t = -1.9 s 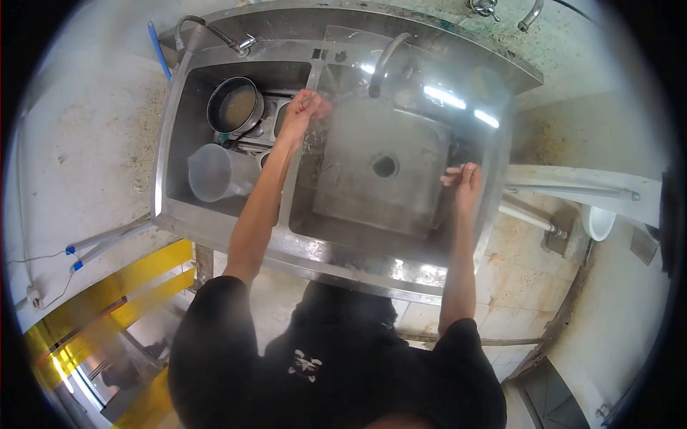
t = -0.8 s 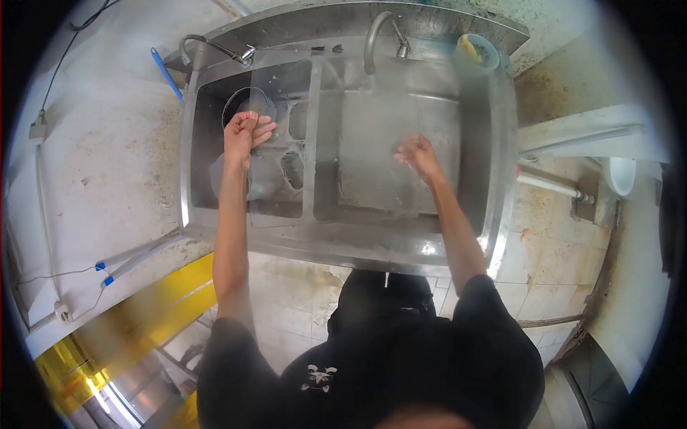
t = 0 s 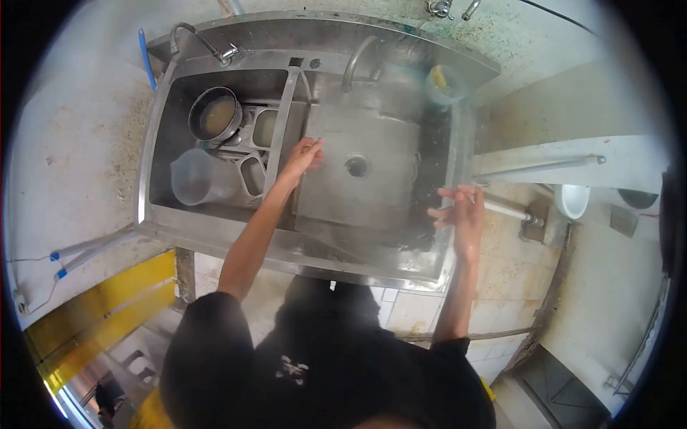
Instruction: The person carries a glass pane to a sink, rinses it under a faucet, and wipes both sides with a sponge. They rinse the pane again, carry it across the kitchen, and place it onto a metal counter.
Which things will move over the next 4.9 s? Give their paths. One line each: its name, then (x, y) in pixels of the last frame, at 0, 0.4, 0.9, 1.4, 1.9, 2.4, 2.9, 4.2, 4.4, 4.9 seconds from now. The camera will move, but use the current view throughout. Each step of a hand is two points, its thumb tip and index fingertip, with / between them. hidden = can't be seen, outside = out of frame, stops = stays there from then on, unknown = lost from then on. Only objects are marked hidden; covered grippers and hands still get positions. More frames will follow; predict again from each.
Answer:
clear glass pane: (389, 166) (418, 201) (416, 190) (368, 180) (269, 187) (296, 164) (380, 152) (326, 138) (314, 139) (302, 151)
left hand: (321, 142)/(318, 145) (378, 158)/(376, 166) (397, 170)/(399, 183) (391, 178)/(363, 170) (102, 250)/(244, 151) (218, 183)/(220, 173) (304, 164)/(305, 169) (254, 112)/(256, 121) (238, 115)/(242, 123) (223, 143)/(228, 147)
right hand: (462, 191)/(459, 188) (459, 228)/(469, 196) (397, 168)/(385, 169) (405, 168)/(378, 167) (350, 162)/(326, 174) (369, 145)/(367, 135) (464, 142)/(466, 130) (403, 131)/(405, 124) (386, 132)/(389, 127) (371, 143)/(377, 141)

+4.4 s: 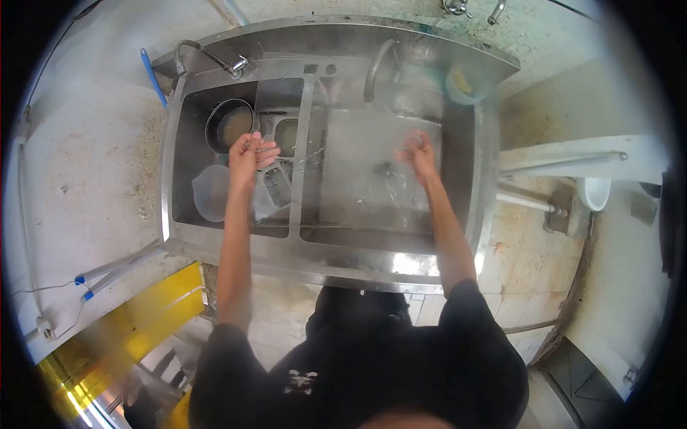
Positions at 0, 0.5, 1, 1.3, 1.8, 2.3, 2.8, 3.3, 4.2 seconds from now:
clear glass pane: (338, 150) (327, 164) (407, 170) (405, 160) (378, 155) (384, 159) (428, 197) (435, 176) (402, 160)
left hand: (258, 132)/(263, 140) (245, 162)/(251, 165) (334, 150)/(331, 156) (334, 133)/(319, 142) (302, 133)/(293, 138) (307, 135)/(306, 138) (362, 173)/(358, 176) (403, 163)/(394, 173) (416, 154)/(407, 142)
right hand: (410, 138)/(413, 131) (397, 150)/(402, 147) (490, 165)/(492, 150) (481, 162)/(482, 150) (451, 142)/(450, 132) (469, 139)/(467, 132) (508, 210)/(512, 196) (458, 173)/(462, 164) (445, 138)/(440, 129)

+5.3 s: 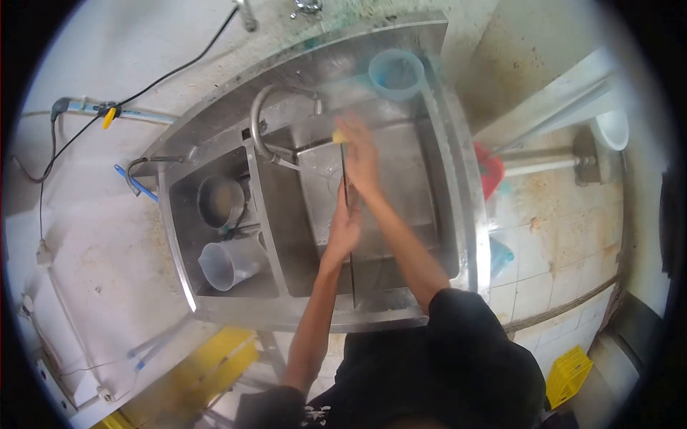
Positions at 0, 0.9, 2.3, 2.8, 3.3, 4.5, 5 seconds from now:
clear glass pane: (350, 198) (353, 194) (351, 198) (345, 204) (341, 205) (348, 212) (349, 213)
yellow-green sponge: (341, 136) (341, 163) (371, 195) (349, 230) (340, 271) (368, 258) (343, 250)
left hand: (355, 207)/(345, 176) (351, 199)/(342, 180) (341, 192)/(338, 181) (334, 193)/(338, 183) (338, 195)/(339, 183) (343, 194)/(341, 180) (348, 190)/(346, 179)
right hand: (356, 139)/(346, 119) (356, 165)/(350, 150) (376, 198)/(378, 194) (359, 242)/(359, 234) (350, 275)/(349, 267) (371, 267)/(372, 261) (347, 258)/(347, 248)

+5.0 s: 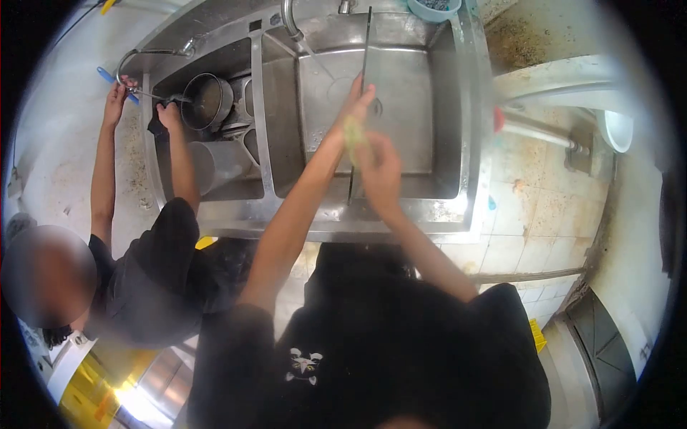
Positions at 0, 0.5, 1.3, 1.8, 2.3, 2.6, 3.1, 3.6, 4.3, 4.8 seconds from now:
clear glass pane: (363, 107) (353, 110) (368, 126) (367, 125) (366, 120) (370, 118) (373, 117) (381, 117) (379, 111) (381, 108)
yellow-green sponge: (355, 139) (339, 129) (361, 183) (367, 152) (365, 155) (378, 135) (372, 140) (378, 118) (374, 105) (384, 62)
left hand: (369, 82)/(364, 76) (326, 129)/(357, 117) (365, 191)/(366, 192) (380, 160)/(385, 160) (371, 150)/(376, 154) (377, 144)/(383, 132) (375, 132)/(375, 134) (378, 118)/(380, 114) (376, 104)/(379, 103) (383, 71)/(384, 67)
right hand: (359, 148)/(359, 139) (352, 124)/(358, 124) (367, 122)/(381, 108) (377, 117)/(387, 108) (378, 115)/(386, 108) (387, 115)/(389, 106) (375, 130)/(392, 102) (387, 152)/(399, 104) (375, 140)/(396, 101) (390, 151)/(398, 100)

